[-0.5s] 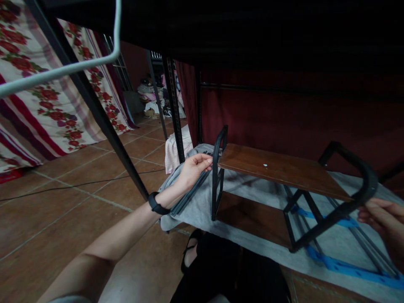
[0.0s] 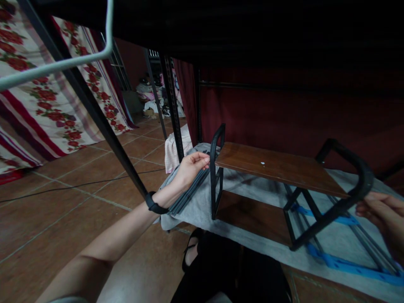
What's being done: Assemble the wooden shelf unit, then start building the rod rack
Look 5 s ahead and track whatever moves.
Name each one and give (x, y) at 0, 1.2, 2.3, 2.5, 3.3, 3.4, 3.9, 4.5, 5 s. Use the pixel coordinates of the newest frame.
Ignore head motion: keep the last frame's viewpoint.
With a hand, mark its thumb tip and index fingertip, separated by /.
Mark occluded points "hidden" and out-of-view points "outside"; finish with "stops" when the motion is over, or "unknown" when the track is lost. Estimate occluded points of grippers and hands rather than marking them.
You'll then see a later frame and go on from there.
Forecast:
small metal screw: hidden hidden (359, 205) (362, 204) (368, 198) stops
right hand: (360, 202)/(362, 198) (361, 203)/(362, 199) (362, 195)/(363, 200) (364, 200)/(362, 202) (369, 191)/(369, 201) (369, 191)/(371, 201) (368, 192)/(369, 201) (368, 191)/(371, 201) (367, 188)/(369, 199)

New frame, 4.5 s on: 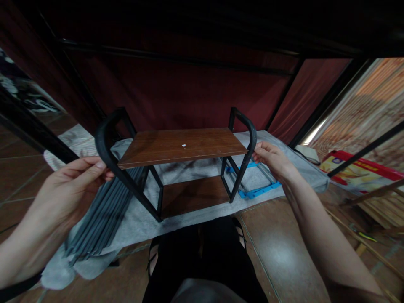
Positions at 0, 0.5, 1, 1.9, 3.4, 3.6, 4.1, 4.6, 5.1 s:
left hand: (111, 168)/(107, 162) (112, 167)/(104, 163) (112, 169)/(106, 164) (111, 166)/(109, 164) (116, 164)/(114, 160) (120, 169)/(113, 161) (114, 161)/(114, 160) (114, 161)/(114, 161) (115, 166)/(112, 162)

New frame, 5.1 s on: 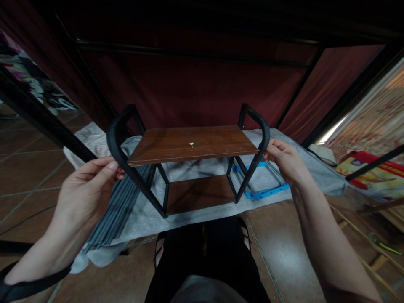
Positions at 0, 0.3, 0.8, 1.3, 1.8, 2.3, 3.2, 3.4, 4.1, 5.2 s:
left hand: (121, 164)/(118, 160) (121, 159)/(118, 157) (120, 162)/(119, 157) (124, 167)/(121, 160) (121, 162)/(119, 157) (123, 165)/(118, 158) (122, 167)/(120, 158) (123, 165)/(122, 157) (140, 194)/(120, 174) (161, 221)/(165, 218)
right hand: (264, 144)/(266, 151) (266, 149)/(266, 153) (265, 145)/(267, 152) (265, 147)/(267, 154) (267, 148)/(268, 155) (265, 147)/(268, 153) (266, 149)/(267, 154) (266, 148)/(268, 154) (262, 156)/(260, 159) (240, 202)/(242, 201)

